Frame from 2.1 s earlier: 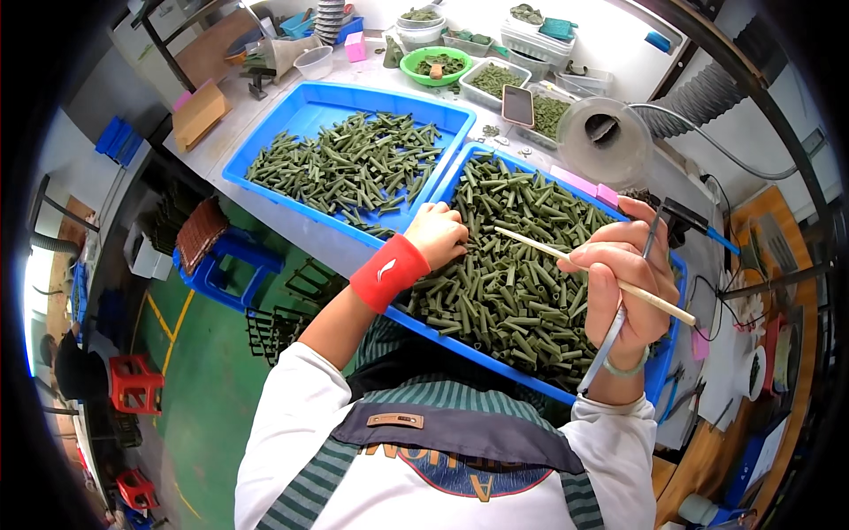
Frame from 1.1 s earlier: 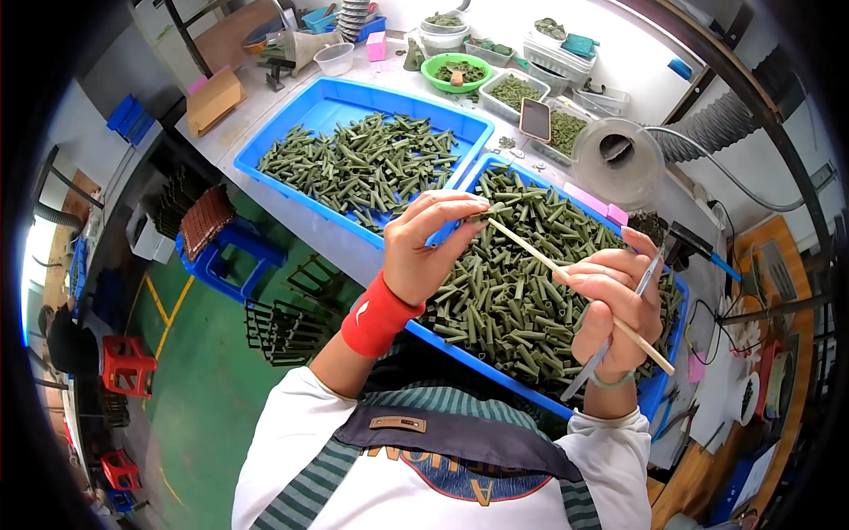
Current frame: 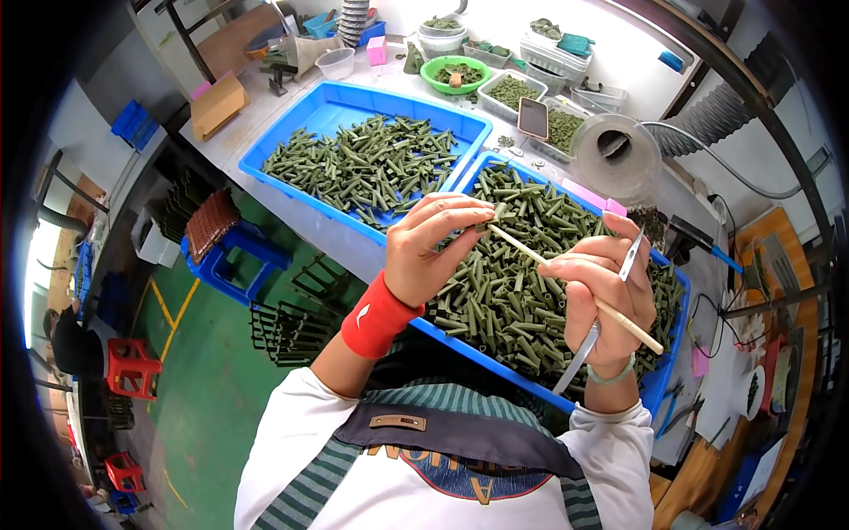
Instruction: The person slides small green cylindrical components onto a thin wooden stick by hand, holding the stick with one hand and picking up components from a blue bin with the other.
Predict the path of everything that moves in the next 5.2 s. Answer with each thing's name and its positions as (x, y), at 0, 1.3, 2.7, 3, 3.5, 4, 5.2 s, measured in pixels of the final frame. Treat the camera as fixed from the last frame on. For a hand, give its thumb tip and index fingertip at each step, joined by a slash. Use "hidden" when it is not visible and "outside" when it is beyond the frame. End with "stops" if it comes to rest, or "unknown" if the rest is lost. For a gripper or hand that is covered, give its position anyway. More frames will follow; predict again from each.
thin wooden stick: (576, 282) (558, 347) (562, 315) (563, 323) (558, 313) (565, 303) (576, 303)
flat metal blade tool: (604, 315) (588, 370) (594, 341) (601, 353) (593, 340) (594, 335) (608, 336)
small green cylindrical component: hidden (457, 270) (471, 238) stops
right hand: (544, 278)/(557, 264) (521, 338)/(537, 340) (534, 304)/(548, 303) (523, 316)/(549, 307) (523, 305)/(545, 298) (537, 290)/(549, 288) (551, 286)/(563, 290)

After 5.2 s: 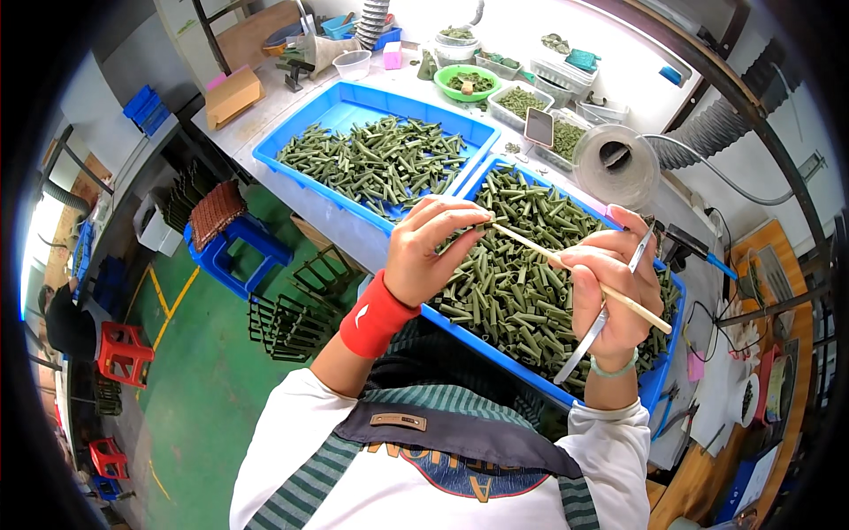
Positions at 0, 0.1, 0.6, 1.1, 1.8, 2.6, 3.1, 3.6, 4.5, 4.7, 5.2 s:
thin wooden stick: (581, 273) (578, 272) (584, 263) (579, 266) (560, 280) (571, 292) (574, 290) (566, 275) (573, 277) (567, 275) (591, 284)
flat metal blade tool: (612, 303) (609, 302) (612, 296) (608, 301) (593, 306) (599, 314) (602, 317) (593, 306) (605, 308) (595, 305) (620, 311)
right hand: (558, 257)/(569, 261) (557, 255)/(567, 260) (568, 247)/(571, 252) (565, 250)/(565, 255) (542, 271)/(549, 265) (545, 273)/(557, 270) (550, 274)/(558, 272) (545, 263)/(553, 260) (557, 265)/(562, 264) (544, 261)/(552, 254) (581, 263)/(579, 268)

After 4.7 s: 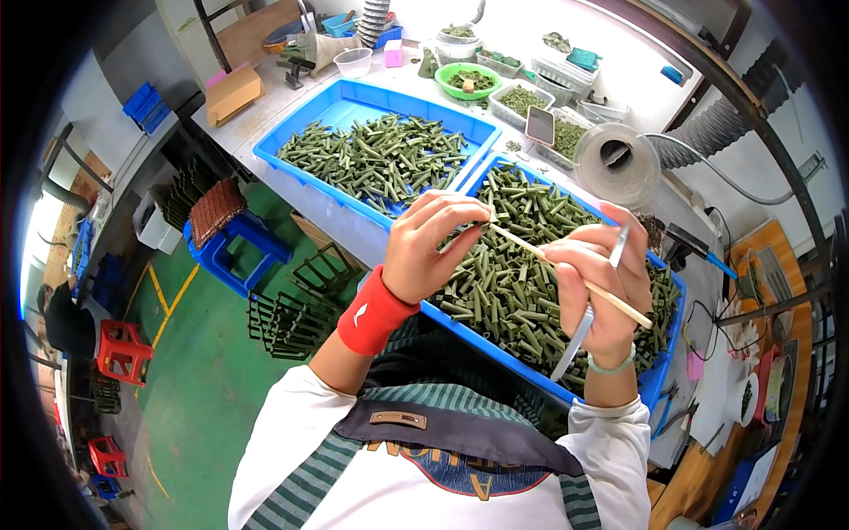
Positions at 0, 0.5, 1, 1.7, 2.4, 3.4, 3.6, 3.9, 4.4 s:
thin wooden stick: (569, 272) (593, 281) (596, 275) (599, 271) (594, 264) (567, 259) (580, 264) (567, 261) (581, 261)
flat metal blade tool: (597, 302) (622, 308) (619, 303) (623, 302) (626, 299) (592, 286) (609, 300) (592, 292) (606, 293)
left hand: (478, 228)/(484, 214) (471, 227)/(474, 209) (438, 194)/(437, 181) (484, 235)/(489, 214) (485, 225)/(490, 207) (493, 224)/(495, 208) (491, 223)/(491, 206) (494, 225)/(494, 209) (488, 222)/(493, 207)
right hand: (547, 258)/(554, 251) (584, 260)/(581, 265) (580, 251)/(578, 261) (587, 247)/(588, 257) (594, 259)/(591, 255) (557, 246)/(557, 247) (572, 253)/(571, 252) (556, 250)/(557, 248) (566, 247)/(568, 248)

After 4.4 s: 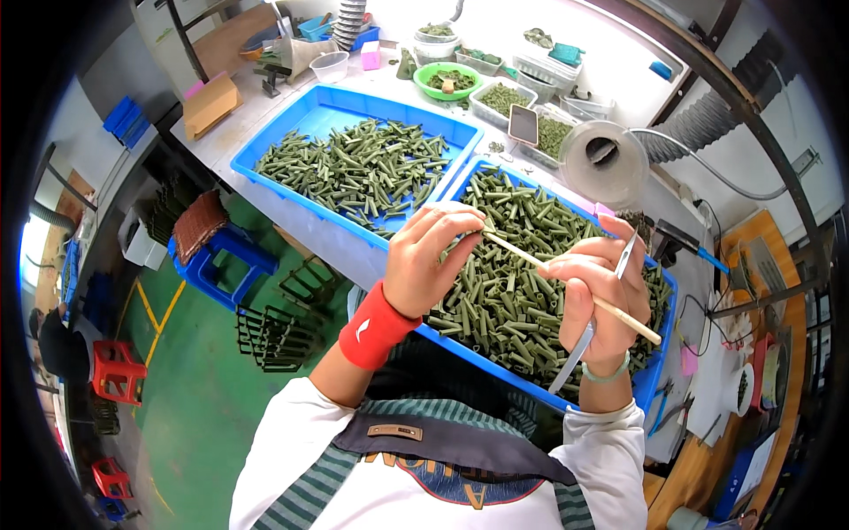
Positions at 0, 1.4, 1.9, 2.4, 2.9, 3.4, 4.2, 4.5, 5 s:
thin wooden stick: (572, 282) (559, 284) (555, 276) (555, 280) (551, 268) (550, 273) (550, 273) (569, 286) (569, 293)
flat metal blade tool: (598, 315) (590, 313) (578, 305) (581, 309) (574, 298) (580, 303) (574, 306) (604, 324) (603, 327)
right hand: (557, 269)/(558, 269) (535, 277)/(548, 269) (534, 265)/(540, 262) (529, 268)/(540, 265) (529, 256)/(539, 256) (516, 269)/(535, 264) (524, 264)/(538, 265) (570, 295)/(567, 276) (567, 306)/(563, 278)

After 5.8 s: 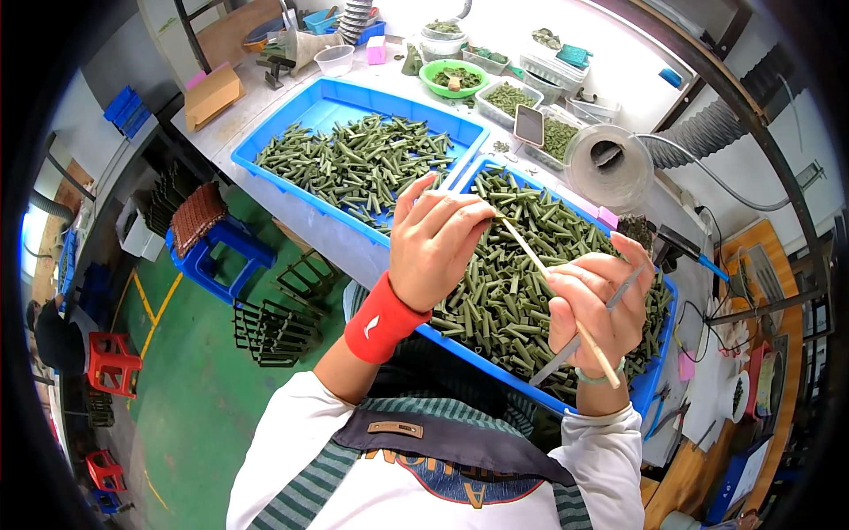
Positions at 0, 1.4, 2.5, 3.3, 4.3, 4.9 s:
thin wooden stick: (558, 291) (562, 294) (572, 300) (562, 284) (553, 292) (576, 301)
right hand: (535, 292)/(550, 281) (538, 288)/(552, 278) (561, 307)/(564, 285) (541, 273)/(550, 273) (527, 288)/(541, 279) (569, 304)/(570, 286)

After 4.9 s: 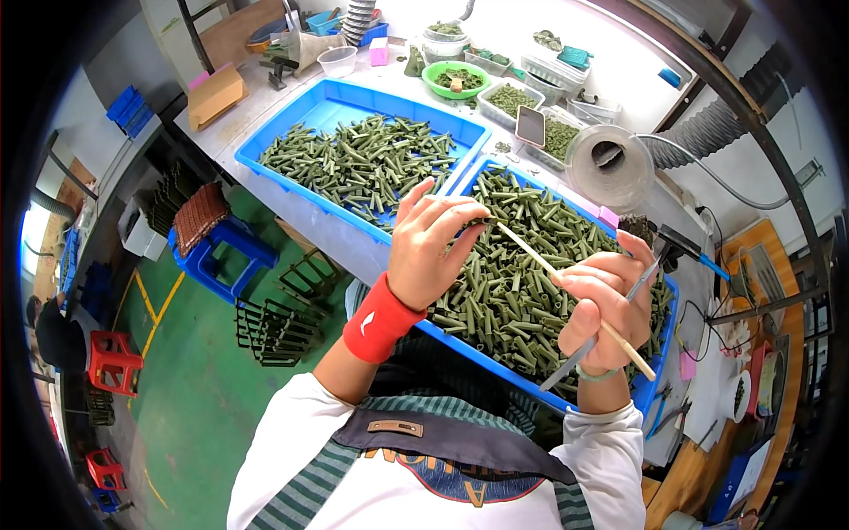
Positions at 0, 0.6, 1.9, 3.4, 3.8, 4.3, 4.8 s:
thin wooden stick: (576, 294) (579, 298) (690, 303) (667, 258) (667, 258) (659, 260) (635, 253)
flat metal blade tool: (605, 327) (610, 341) (710, 356) (686, 295) (686, 296) (679, 298) (654, 294)
small green cylindrical component: (483, 221) (479, 223) (508, 229) (543, 198) (541, 199) (535, 199) hidden
left hand: (475, 226)/(483, 213) (473, 226)/(479, 216) (501, 230)/(508, 221) (533, 203)/(543, 190) (533, 205)/(538, 190) (526, 204)/(533, 191) (462, 189)/(475, 176)
right hand: (569, 296)/(570, 280) (558, 310)/(566, 283) (718, 302)/(690, 290) (665, 242)/(656, 245) (667, 244)/(656, 247) (659, 245)/(649, 248) (632, 232)/(627, 242)

